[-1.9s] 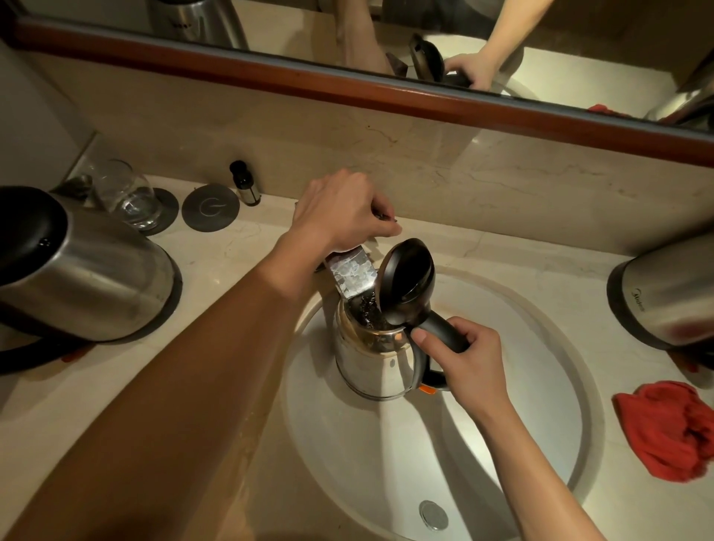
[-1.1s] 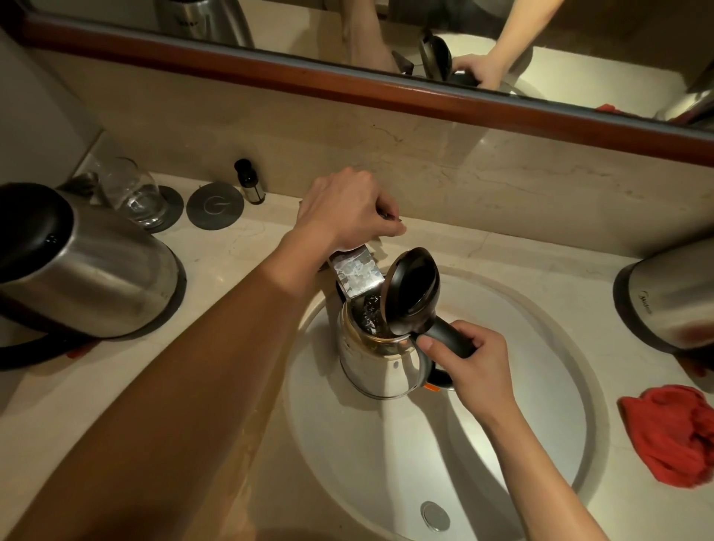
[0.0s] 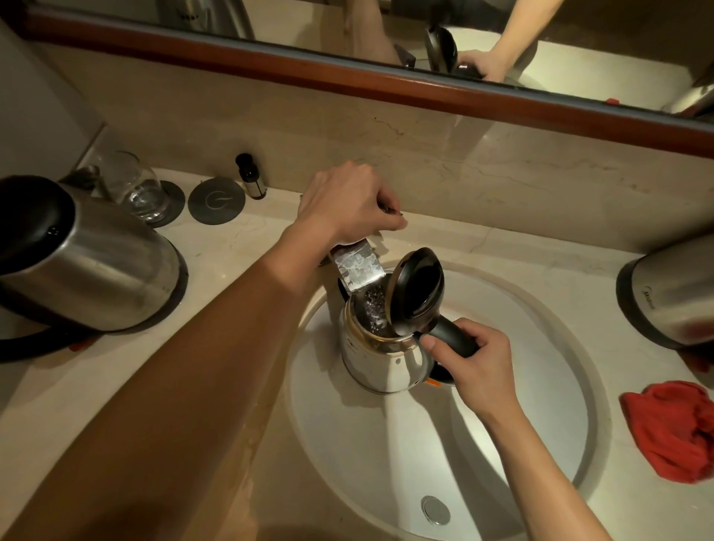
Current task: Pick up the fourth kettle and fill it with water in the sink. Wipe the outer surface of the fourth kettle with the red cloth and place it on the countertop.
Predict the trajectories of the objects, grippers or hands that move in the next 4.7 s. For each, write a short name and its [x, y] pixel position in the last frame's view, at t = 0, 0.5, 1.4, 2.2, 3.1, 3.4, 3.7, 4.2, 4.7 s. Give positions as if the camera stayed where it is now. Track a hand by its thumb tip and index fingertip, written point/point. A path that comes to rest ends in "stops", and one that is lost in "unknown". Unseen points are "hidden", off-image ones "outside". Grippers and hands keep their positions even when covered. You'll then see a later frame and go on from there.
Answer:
shiny steel kettle with black lid and handle: [389, 339] [390, 338] [391, 336] [391, 336] [392, 336] [391, 337] [392, 337] [398, 338] [485, 363]
chrome faucet handle: [388, 209] [389, 208] [390, 209] [389, 208] [389, 209] [389, 210] [388, 213] [377, 219] [366, 216]
left hand: [408, 209]/[396, 207] [409, 210]/[397, 209] [409, 209]/[399, 205] [409, 209]/[398, 207] [408, 210]/[397, 209] [407, 211]/[397, 210] [403, 214]/[396, 215] [398, 225]/[389, 226] [509, 390]/[539, 281]
right hand: [426, 340]/[442, 355] [426, 337]/[442, 352] [425, 328]/[442, 348] [423, 326]/[445, 349] [428, 329]/[445, 349] [426, 331]/[444, 351] [429, 331]/[447, 352] [426, 335]/[458, 358] [495, 375]/[503, 389]

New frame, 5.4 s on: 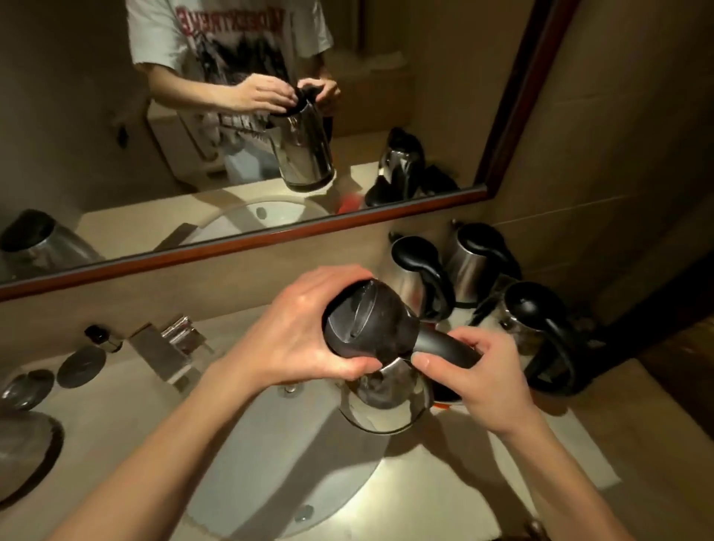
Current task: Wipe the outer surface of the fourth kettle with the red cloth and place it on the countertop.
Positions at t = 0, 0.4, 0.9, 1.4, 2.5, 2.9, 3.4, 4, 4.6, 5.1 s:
shiny steel kettle with black lid and handle: [387, 359] [493, 374] [539, 376] [583, 371] [565, 377] [521, 372] [464, 333] [445, 298] [451, 395] [457, 359]
red cloth: [419, 370] [419, 370] [419, 370] [441, 367] [491, 363] [434, 330] [483, 404] [473, 345] [484, 317] [422, 397]
left hand: [382, 363]/[379, 276] [504, 359]/[490, 290] [440, 292]/[444, 281] [438, 371]/[433, 345] [478, 377]/[485, 343] [431, 324]/[437, 340] [520, 412]/[526, 403] [495, 357]/[490, 330] [481, 273]/[471, 266] [420, 389]/[418, 369]
right hand: [413, 359]/[429, 362] [536, 377]/[554, 387] [598, 390]/[619, 417] [693, 398]/[693, 426] [670, 400]/[661, 427] [641, 378]/[633, 406] [548, 331]/[551, 365] [522, 314]/[504, 325] [478, 378]/[499, 391] [477, 382]/[495, 394]

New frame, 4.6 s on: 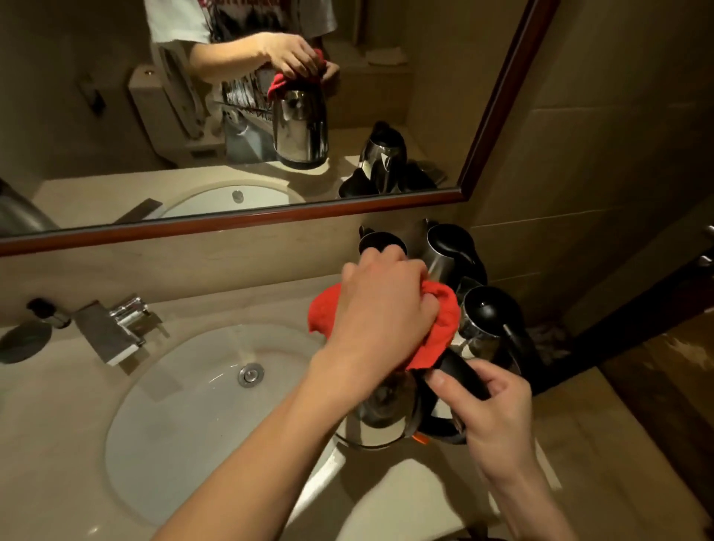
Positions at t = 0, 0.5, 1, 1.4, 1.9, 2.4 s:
shiny steel kettle with black lid and handle: [390, 396] [407, 359] [415, 348] [408, 339] [401, 342] [400, 349]
red cloth: [430, 318] [367, 395] [376, 350] [366, 340] [369, 360] [383, 465]
left hand: [430, 273]/[424, 265] [364, 388]/[362, 367] [370, 339]/[378, 316] [363, 326]/[371, 309] [361, 341]/[364, 334] [386, 443]/[381, 424]
right hand: [417, 381]/[439, 396] [422, 385]/[439, 397] [433, 372]/[441, 389] [421, 363]/[425, 387] [409, 367]/[418, 379] [413, 411]/[444, 372]

